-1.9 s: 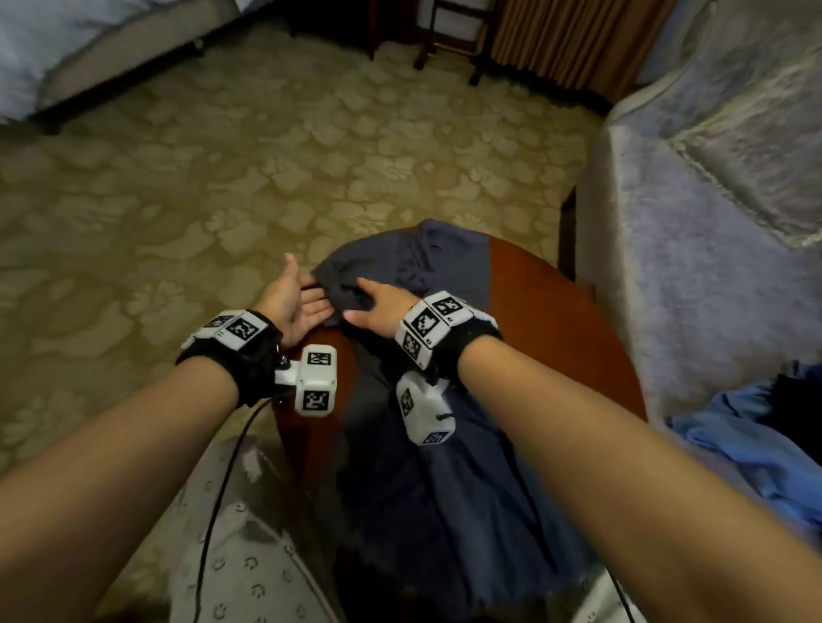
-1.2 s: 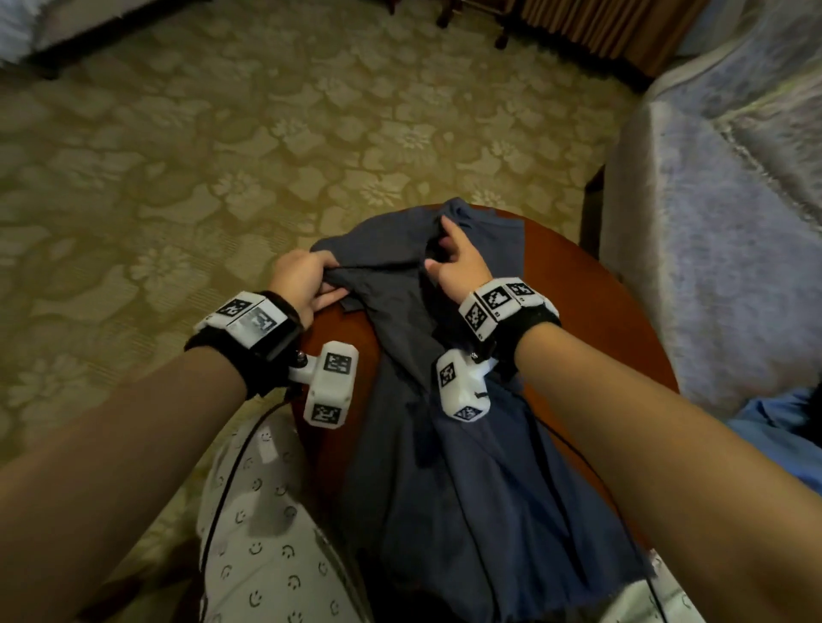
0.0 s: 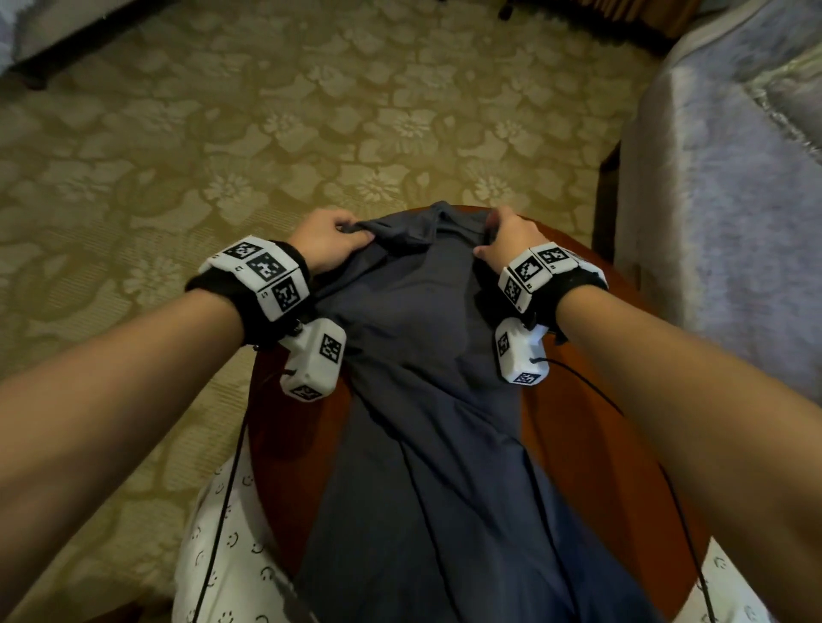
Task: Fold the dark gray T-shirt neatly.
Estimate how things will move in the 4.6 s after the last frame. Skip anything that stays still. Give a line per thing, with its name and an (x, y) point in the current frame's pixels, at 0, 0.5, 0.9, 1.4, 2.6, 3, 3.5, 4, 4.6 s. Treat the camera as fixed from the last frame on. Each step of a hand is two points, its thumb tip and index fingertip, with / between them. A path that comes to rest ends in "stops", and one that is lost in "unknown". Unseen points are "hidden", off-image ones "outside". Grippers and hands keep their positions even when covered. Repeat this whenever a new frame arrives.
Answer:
dark gray T-shirt: (437, 417) (436, 405) (441, 405) (436, 404) (437, 430) (456, 439) (463, 439) (456, 431) (458, 432)
left hand: (374, 232)/(367, 243) (368, 223)/(367, 247) (347, 217)/(337, 241) (329, 241)/(313, 240) (282, 294)/(286, 270) (358, 280)/(358, 260) (368, 311)/(367, 279) (417, 346)/(411, 275) (429, 353)/(421, 267)
right hand: (477, 246)/(487, 223) (517, 216)/(520, 222) (554, 247)/(559, 240) (492, 229)/(498, 223) (430, 342)/(449, 277) (458, 401)/(460, 300) (481, 298)/(502, 283) (475, 249)/(472, 233) (456, 280)/(472, 244)

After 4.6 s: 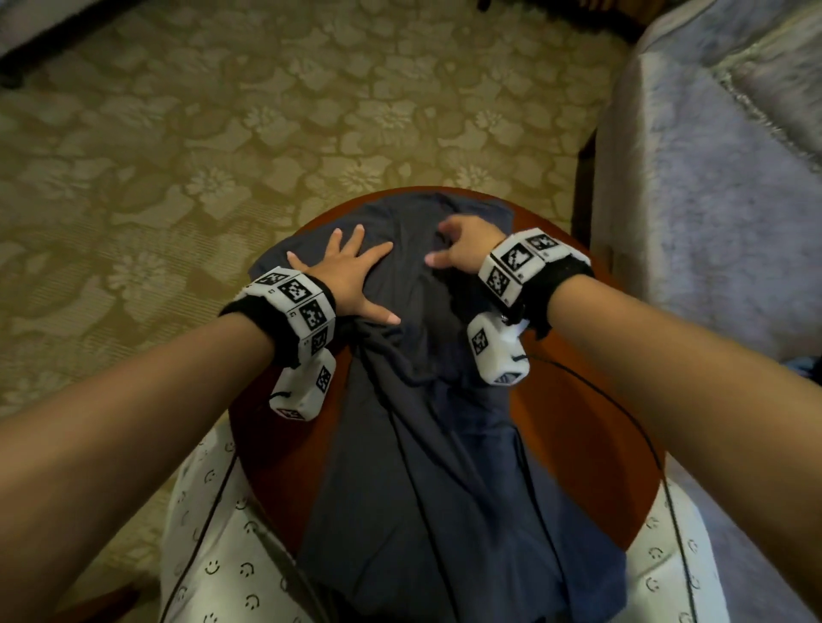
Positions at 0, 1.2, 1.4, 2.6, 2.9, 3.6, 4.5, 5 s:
dark gray T-shirt: (430, 398) (490, 389) (498, 389) (505, 435) (517, 469) (493, 446) (477, 407) (474, 434)
left hand: (399, 324)/(392, 244) (458, 273)/(444, 216) (488, 287)/(484, 251) (467, 513)/(487, 446) (475, 490)/(476, 437) (403, 447)/(397, 428) (432, 447)/(440, 379) (457, 463)/(442, 417)
right hand: (424, 254)/(440, 221) (527, 301)/(543, 249) (549, 304)/(570, 290) (621, 492)/(621, 478) (630, 512)/(652, 532) (419, 537)/(431, 586) (491, 477)/(501, 388) (487, 471)/(500, 428)

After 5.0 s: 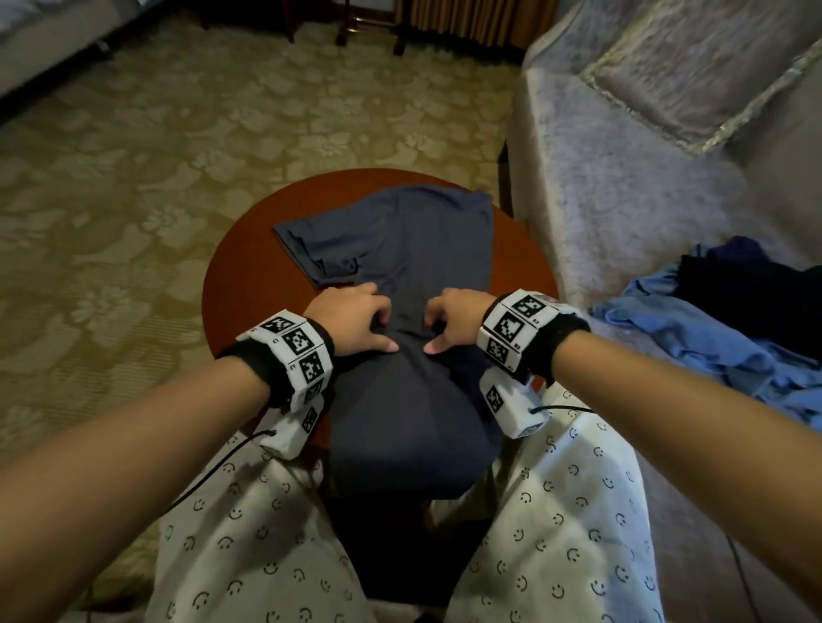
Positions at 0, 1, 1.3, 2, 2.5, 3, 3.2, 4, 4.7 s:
dark gray T-shirt: (411, 328) (418, 338) (417, 337) (421, 343) (428, 342) (421, 340) (415, 337) (404, 327) (398, 304)
left hand: (399, 347)/(385, 322) (327, 297)/(316, 264) (306, 287)/(255, 259) (333, 253)/(314, 201) (422, 290)/(415, 262) (400, 291)/(397, 259) (393, 276)/(390, 246) (370, 211)/(345, 182) (347, 185)/(351, 166)
right hand: (424, 351)/(433, 326) (415, 310)/(440, 250) (413, 314)/(440, 249) (412, 314)/(440, 250) (405, 310)/(432, 252) (408, 297)/(431, 244) (405, 278)/(426, 236) (430, 189)/(446, 205) (449, 181)/(449, 167)

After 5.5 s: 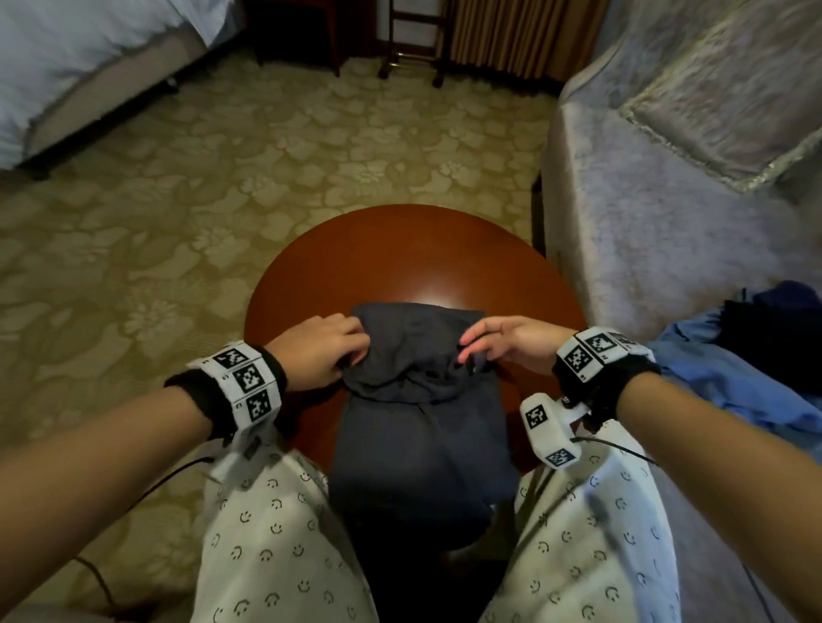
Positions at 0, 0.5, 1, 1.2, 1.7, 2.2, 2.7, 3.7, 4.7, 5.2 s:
dark gray T-shirt: (421, 405) (417, 412) (426, 390) (427, 383) (431, 378) (441, 378) (451, 378) (451, 376) (462, 337) (460, 342)
left hand: (344, 363)/(356, 361) (384, 305)/(360, 311) (385, 277)/(386, 261) (387, 260)/(388, 232) (399, 267)/(376, 224) (388, 261)/(369, 228) (434, 270)/(440, 248) (416, 255)/(409, 229) (402, 270)/(416, 247) (454, 283)/(444, 258)
right hand: (486, 355)/(464, 345) (449, 335)/(479, 308) (473, 291)/(479, 279) (474, 260)/(479, 250) (461, 270)/(482, 271) (490, 252)/(502, 257) (470, 246)/(483, 232) (474, 268)/(474, 239) (517, 269)/(509, 259) (483, 269)/(481, 253)

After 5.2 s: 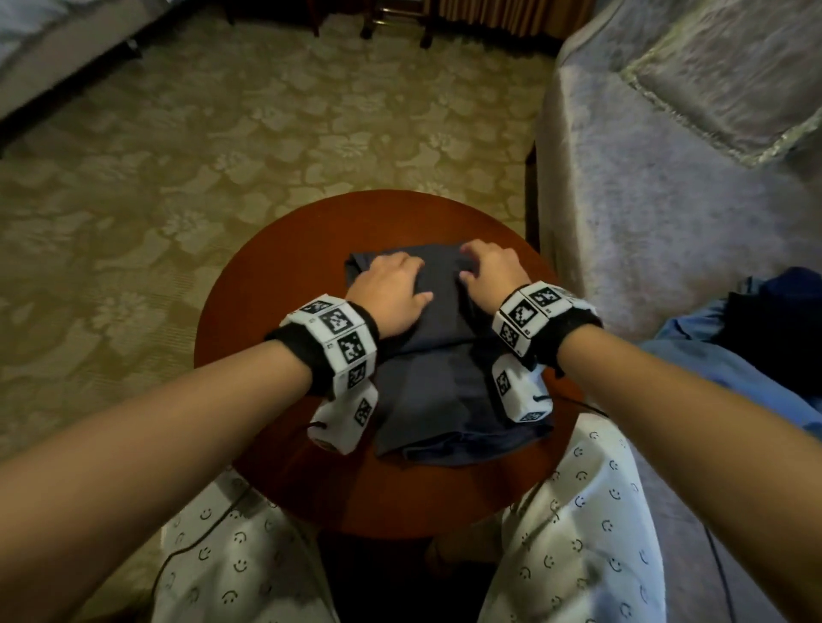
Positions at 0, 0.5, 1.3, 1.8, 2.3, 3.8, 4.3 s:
dark gray T-shirt: (439, 353) (426, 342) (424, 302) (423, 373) (429, 392) (416, 283) (417, 279)
left hand: (431, 289)/(421, 258) (415, 278)/(396, 243) (374, 213)/(367, 201) (358, 311)/(356, 298) (370, 328)/(364, 319) (398, 266)/(390, 242) (411, 272)/(401, 234)
right hand: (465, 269)/(464, 249) (452, 271)/(469, 250) (482, 223)/(487, 208) (494, 334)/(500, 310) (509, 322)/(494, 315) (435, 279)/(448, 242) (417, 284)/(436, 248)

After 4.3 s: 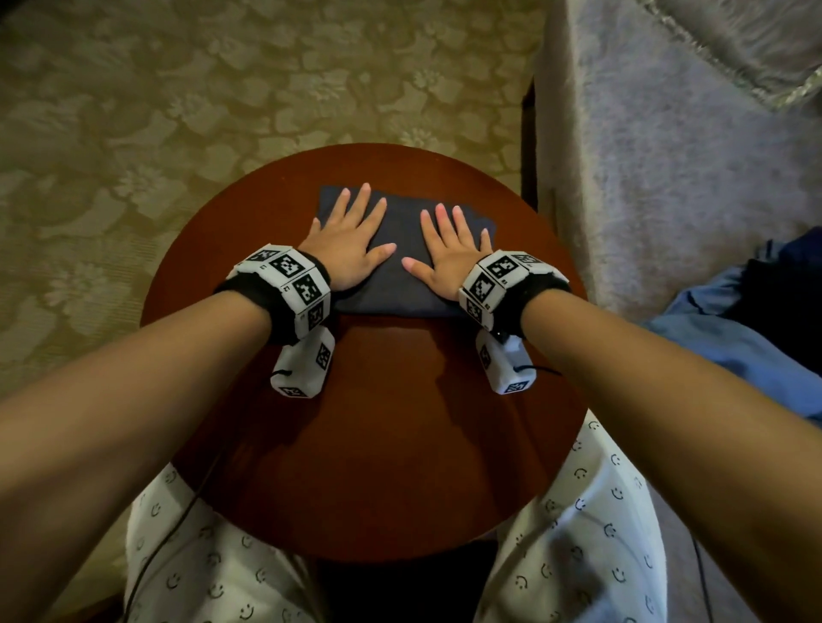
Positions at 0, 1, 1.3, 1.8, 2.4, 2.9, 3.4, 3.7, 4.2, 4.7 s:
dark gray T-shirt: (402, 254) (418, 324) (410, 318) (388, 283) (711, 271) outside outside outside outside outside
left hand: (395, 247)/(382, 200) (357, 298)/(326, 269) (379, 300)/(361, 273) (355, 265)/(341, 238) (720, 182)/(736, 248) outside outside outside outside outside
right hand: (403, 261)/(424, 215) (463, 283)/(497, 290) (428, 286)/(449, 308) (414, 267)/(398, 263) outside/(798, 283) outside outside outside outside outside

